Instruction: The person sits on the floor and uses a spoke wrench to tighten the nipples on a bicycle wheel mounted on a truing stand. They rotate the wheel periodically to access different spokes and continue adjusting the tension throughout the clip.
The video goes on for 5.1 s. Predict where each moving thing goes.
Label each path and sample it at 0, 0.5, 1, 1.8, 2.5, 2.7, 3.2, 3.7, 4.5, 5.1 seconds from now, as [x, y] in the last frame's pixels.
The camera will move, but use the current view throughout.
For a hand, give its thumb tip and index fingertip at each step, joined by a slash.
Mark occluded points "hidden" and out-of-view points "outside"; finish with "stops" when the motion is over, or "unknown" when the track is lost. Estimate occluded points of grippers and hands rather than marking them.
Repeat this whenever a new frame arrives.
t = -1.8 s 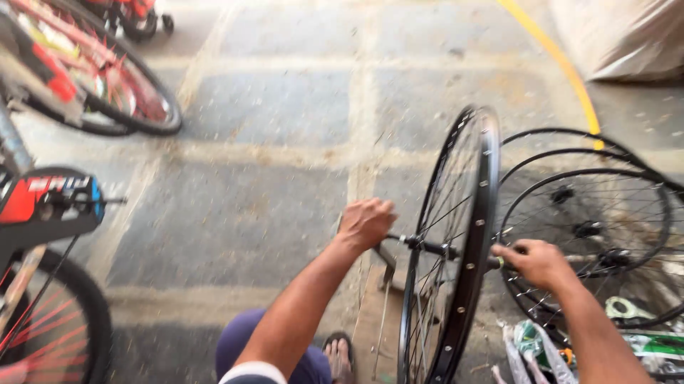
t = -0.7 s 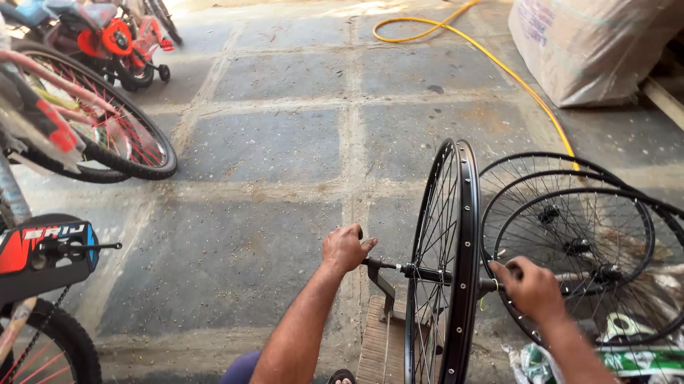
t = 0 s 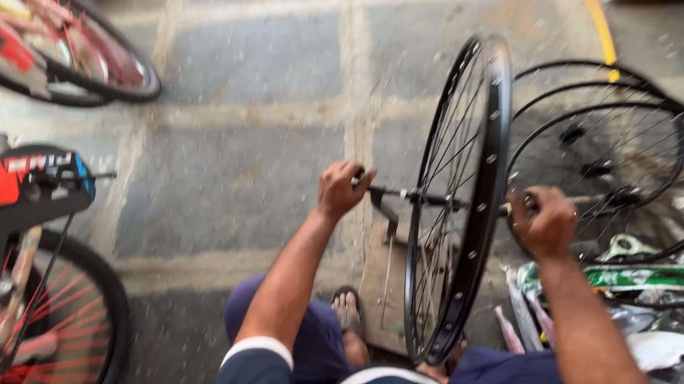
black spoked bicycle wheel: [453, 201] [461, 206] [466, 216] [462, 210] [469, 207] [464, 210] [463, 209] [460, 209] [457, 212] [462, 219]
dark truing stand clamp knob: [528, 207] hidden hidden [536, 217] [548, 213] [533, 205] [535, 205] [533, 214] [534, 210] [540, 214]
left hand: [375, 163]/[363, 164] [379, 171]/[362, 169] [373, 175]/[362, 174] stops
right hand: [510, 190]/[527, 188] [519, 194]/[528, 201] [527, 186]/[526, 197] [522, 190]/[537, 189] [519, 200]/[537, 200] [510, 206]/[523, 210] [522, 197]/[530, 195] [523, 193]/[533, 195] [518, 199]/[531, 203] [523, 200]/[528, 207]

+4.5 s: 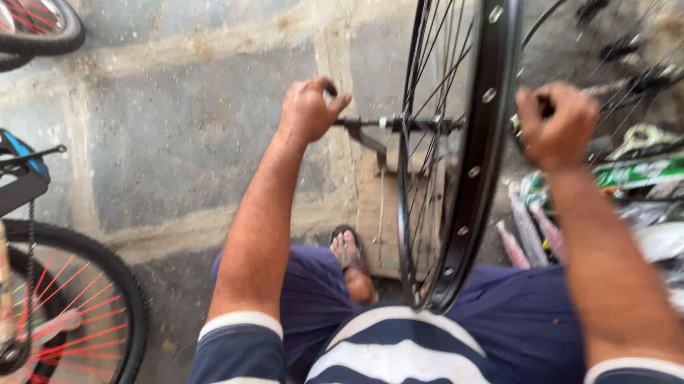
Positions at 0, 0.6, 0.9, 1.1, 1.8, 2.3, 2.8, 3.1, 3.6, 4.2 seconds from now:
black spoked bicycle wheel: [451, 125] [456, 134] [460, 121] [459, 114] [453, 109] [458, 111] [452, 117] [452, 116] [452, 118] [443, 142]
truing stand knob with threaded rod: [326, 100] [328, 99] [329, 100] [311, 118] stops
dark truing stand clamp knob: [543, 109] [549, 114] [553, 117] stops
left hand: [350, 98]/[331, 93] [352, 97]/[332, 93] [353, 88]/[338, 91] [386, 123]/[377, 109] [386, 108]/[382, 77] [380, 106]/[381, 79] [392, 136]/[382, 93] [395, 124]/[394, 108] [414, 138]/[417, 98] [402, 308]/[396, 275]
right hand: [523, 98]/[538, 101] [530, 98]/[535, 106] [531, 90]/[546, 105] [489, 115]/[495, 112] [459, 139]/[475, 94] [466, 145]/[470, 101] [460, 140]/[480, 104] [455, 128]/[461, 117] [461, 122]/[461, 111] [462, 128]/[460, 111]

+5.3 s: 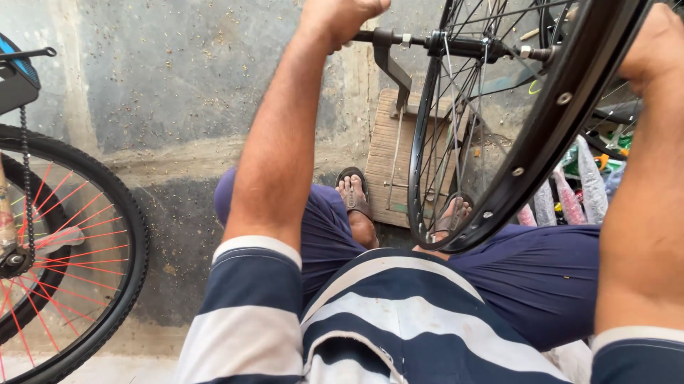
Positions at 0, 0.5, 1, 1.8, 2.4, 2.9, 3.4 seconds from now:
black spoked bicycle wheel: [497, 59] [494, 68] [500, 69] [492, 53] [506, 64] [499, 71] [511, 44]
truing stand knob with threaded rod: [342, 30] [330, 48] [348, 24] [352, 2] [351, 6] [342, 21] [338, 8]
dark truing stand clamp knob: hidden hidden hidden [621, 11] hidden hidden [661, 26]
left hand: [384, 5]/[360, 24] [378, 24]/[352, 47] [378, 5]/[359, 9] [379, 3]/outside [380, 9]/outside [375, 5]/outside [467, 102]/[490, 32]
right hand: [589, 35]/[602, 20] [604, 33]/[621, 30] [618, 38]/[630, 49] [579, 20]/[595, 23] [601, 44]/[614, 30] [591, 51]/[610, 35] [505, 63]/[513, 43]

